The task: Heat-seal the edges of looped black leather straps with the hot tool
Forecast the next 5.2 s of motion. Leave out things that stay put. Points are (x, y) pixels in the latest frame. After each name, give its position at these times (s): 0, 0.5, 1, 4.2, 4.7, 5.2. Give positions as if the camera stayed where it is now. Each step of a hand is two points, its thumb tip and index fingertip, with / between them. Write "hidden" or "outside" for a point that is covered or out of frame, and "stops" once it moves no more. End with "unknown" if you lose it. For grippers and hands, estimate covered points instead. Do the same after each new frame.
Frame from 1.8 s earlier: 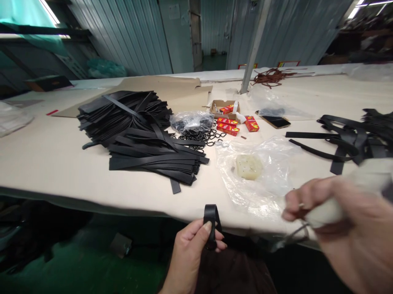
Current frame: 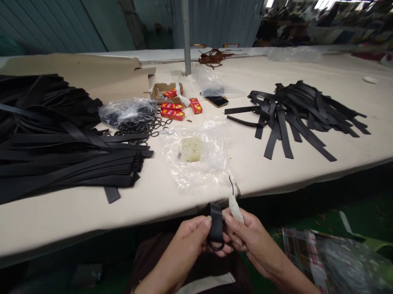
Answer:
white tool with thin curved tip: (235, 209) (229, 218) (234, 210) (133, 144) (111, 144) (134, 233)
looped black leather strap: (216, 225) (218, 224) (221, 228) (201, 100) stops
right hand: (225, 214)/(227, 227) (223, 226)/(217, 231) (223, 217)/(222, 226) (130, 152)/(132, 156) (109, 153)/(118, 152) (120, 226)/(136, 227)

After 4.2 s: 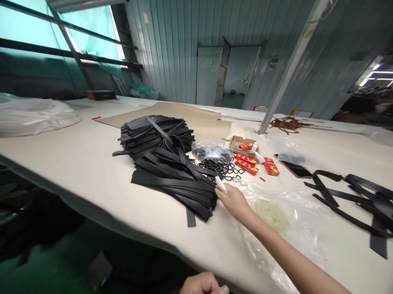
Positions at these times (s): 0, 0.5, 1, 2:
white tool with thin curved tip: (221, 185) (211, 180) (220, 285) (216, 176)
flat black leather strap: hidden hidden (154, 238) (179, 230)
right hand: (216, 190)/(217, 194) (207, 186)/(211, 188) (211, 267)/(217, 277) (214, 178)/(217, 176)

